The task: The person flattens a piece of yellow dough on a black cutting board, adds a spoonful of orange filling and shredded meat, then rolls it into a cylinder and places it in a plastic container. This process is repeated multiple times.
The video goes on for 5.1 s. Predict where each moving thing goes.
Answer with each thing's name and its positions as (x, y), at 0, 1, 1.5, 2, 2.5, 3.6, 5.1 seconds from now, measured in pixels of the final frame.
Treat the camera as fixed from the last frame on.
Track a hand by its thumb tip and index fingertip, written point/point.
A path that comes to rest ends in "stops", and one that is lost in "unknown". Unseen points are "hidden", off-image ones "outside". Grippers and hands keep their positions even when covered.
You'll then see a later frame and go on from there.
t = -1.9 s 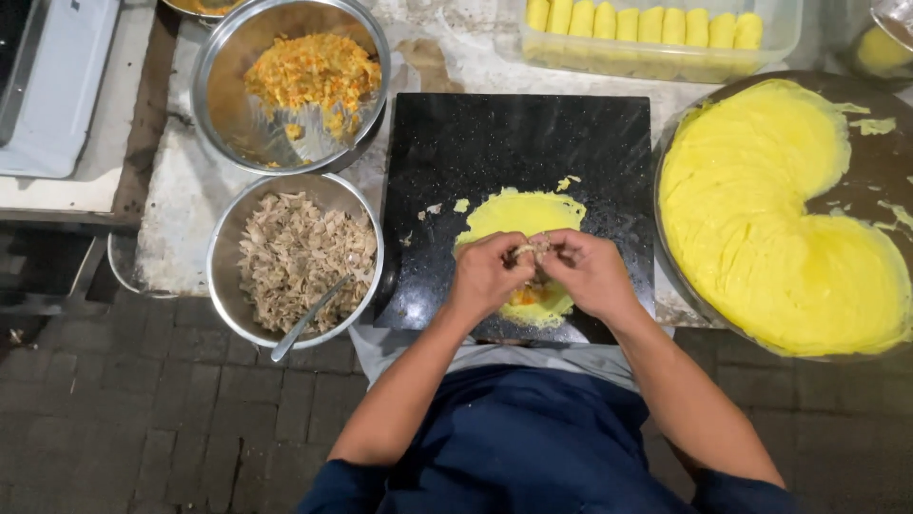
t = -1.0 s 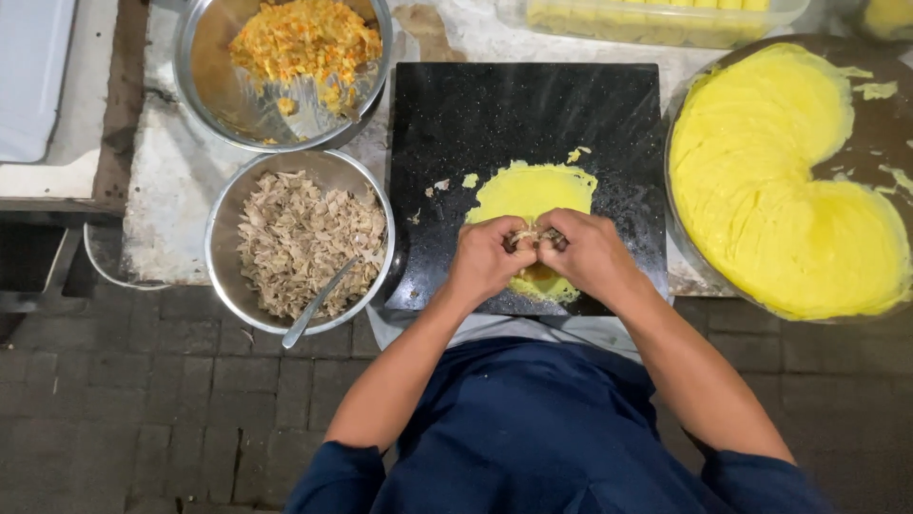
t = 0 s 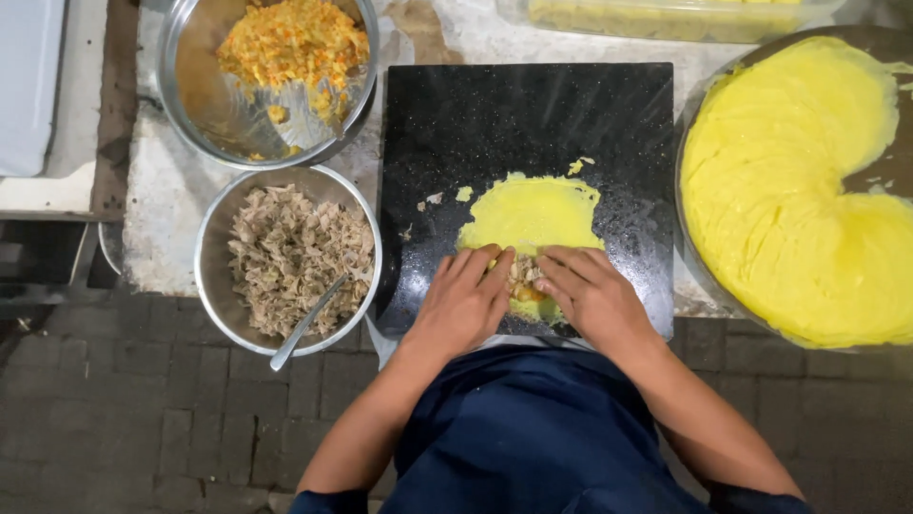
left hand: (501, 286)/(514, 252) (514, 284)/(524, 279) (519, 274)/(521, 274) (517, 311)/(516, 312) (538, 312)/(529, 303) (508, 238)/(508, 226) (475, 270)/(474, 261)
right hand: (539, 283)/(539, 261) (568, 281)/(558, 268) (568, 278)/(556, 263) (566, 308)/(562, 298) (542, 305)/(547, 303) (550, 241)/(550, 241) (598, 270)/(598, 265)

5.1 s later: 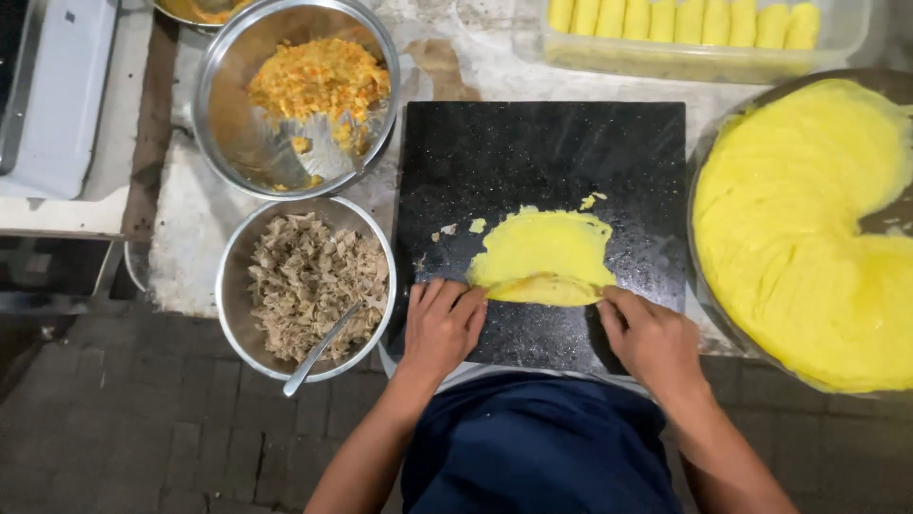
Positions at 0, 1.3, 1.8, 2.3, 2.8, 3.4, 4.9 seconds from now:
yellow dough wrapper (roll): (542, 263) (543, 252) (544, 251) (544, 247) (545, 236) (548, 221) (566, 199)
left hand: (486, 302)/(484, 292) (526, 279)/(546, 251) (527, 287)/(516, 247) (530, 259)/(529, 252) (532, 235)/(531, 228) (528, 206)/(529, 207) (514, 247)/(501, 204)
right hand: (608, 304)/(607, 300) (558, 280)/(550, 243) (563, 287)/(576, 247) (559, 255)/(561, 244) (557, 262)/(551, 246) (568, 201)/(563, 184) (581, 208)/(569, 177)

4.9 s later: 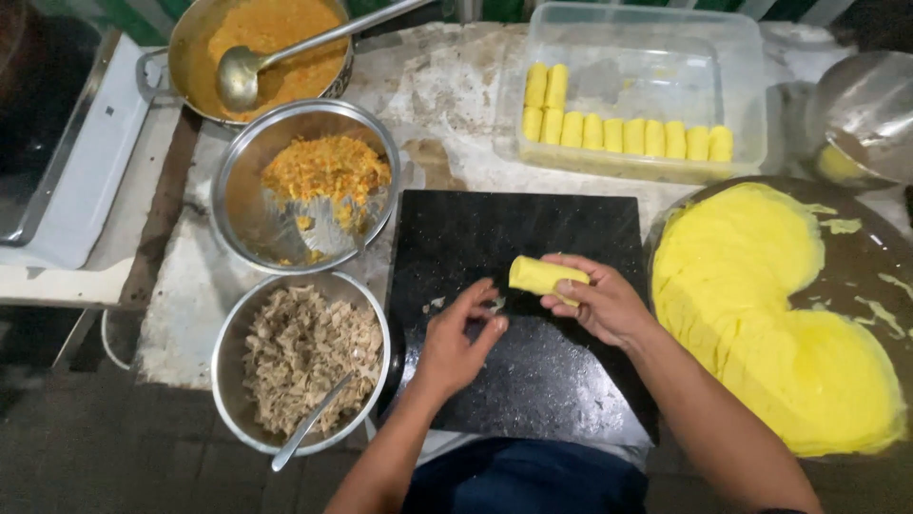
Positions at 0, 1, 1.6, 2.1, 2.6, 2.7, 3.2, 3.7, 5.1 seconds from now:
yellow dough wrapper (roll): (546, 278) (574, 88) (577, 96) stops
yellow dough wrapper: hidden hidden hidden (842, 376) (842, 376) (842, 376) (849, 384) (846, 378) (861, 406)
left hand: (503, 322)/(491, 284) (498, 380)/(489, 360) (501, 386)/(484, 363) (710, 393)/(714, 381) (789, 390)/(783, 383) (791, 390)/(780, 383) (816, 390)/(811, 381) (814, 403)/(813, 395) (884, 390)/(886, 374)
right hand: (560, 287)/(548, 260) (582, 84)/(581, 71) (829, 196)/(833, 161) (828, 407)/(822, 398) (793, 394)/(799, 393) (814, 397)/(813, 394) (806, 422)/(814, 422) (873, 419)/(862, 414) outside

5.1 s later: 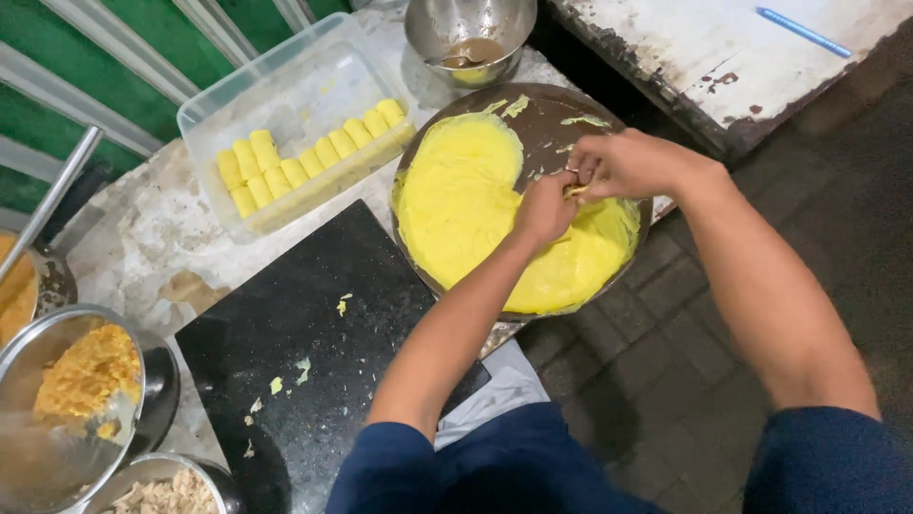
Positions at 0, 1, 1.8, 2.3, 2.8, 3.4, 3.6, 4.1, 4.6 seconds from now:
yellow dough wrapper: (592, 226) (585, 221) (577, 200) (587, 206) (582, 200) stops
left hand: (589, 205)/(586, 192) (553, 249)/(569, 222) (511, 234)/(519, 225) (536, 217)/(537, 222) (517, 222)/(528, 207) (534, 210)/(533, 214) (523, 189)/(526, 195) (529, 201)/(534, 199) (546, 188)/(552, 190)
right hand: (585, 202)/(582, 173) (640, 208)/(639, 210) (538, 232)/(539, 229) (520, 240)/(545, 219) (537, 225)/(544, 219) (521, 222)/(542, 213) (535, 213)/(544, 211) (537, 231)/(542, 214) (557, 203)/(560, 196)

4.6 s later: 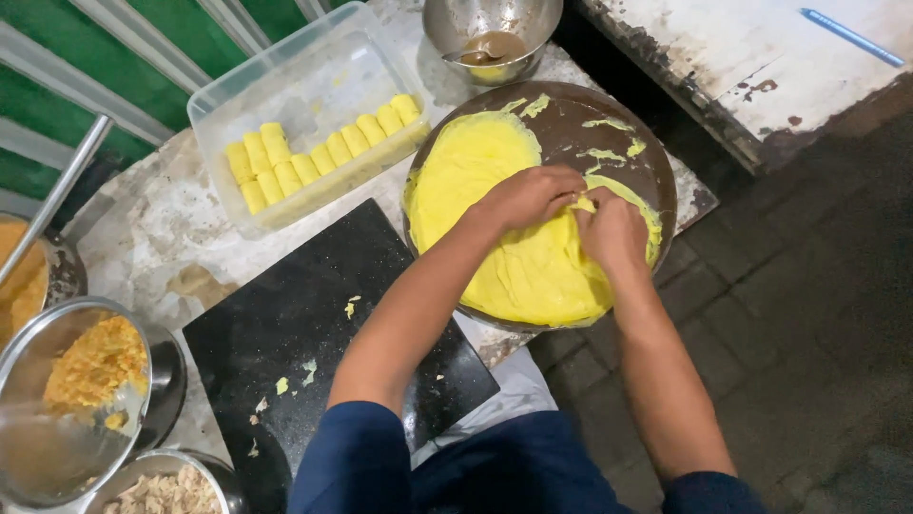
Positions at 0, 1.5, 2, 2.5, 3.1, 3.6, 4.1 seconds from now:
yellow dough wrapper: (616, 207) (698, 268) (705, 255) (434, 337) (285, 374) (311, 417) (344, 411)
left hand: (576, 199)/(581, 201) (613, 229)/(653, 225) (604, 226)/(634, 201) (375, 344)/(386, 343) (283, 406)/(282, 396) (329, 486)/(320, 461) (323, 382)/(323, 362)
right hand: (584, 213)/(587, 205) (749, 258)/(757, 254) (736, 240)/(745, 227) (469, 294)/(460, 290) (335, 361)/(311, 350) (374, 427)/(363, 421) (357, 370)/(354, 377)

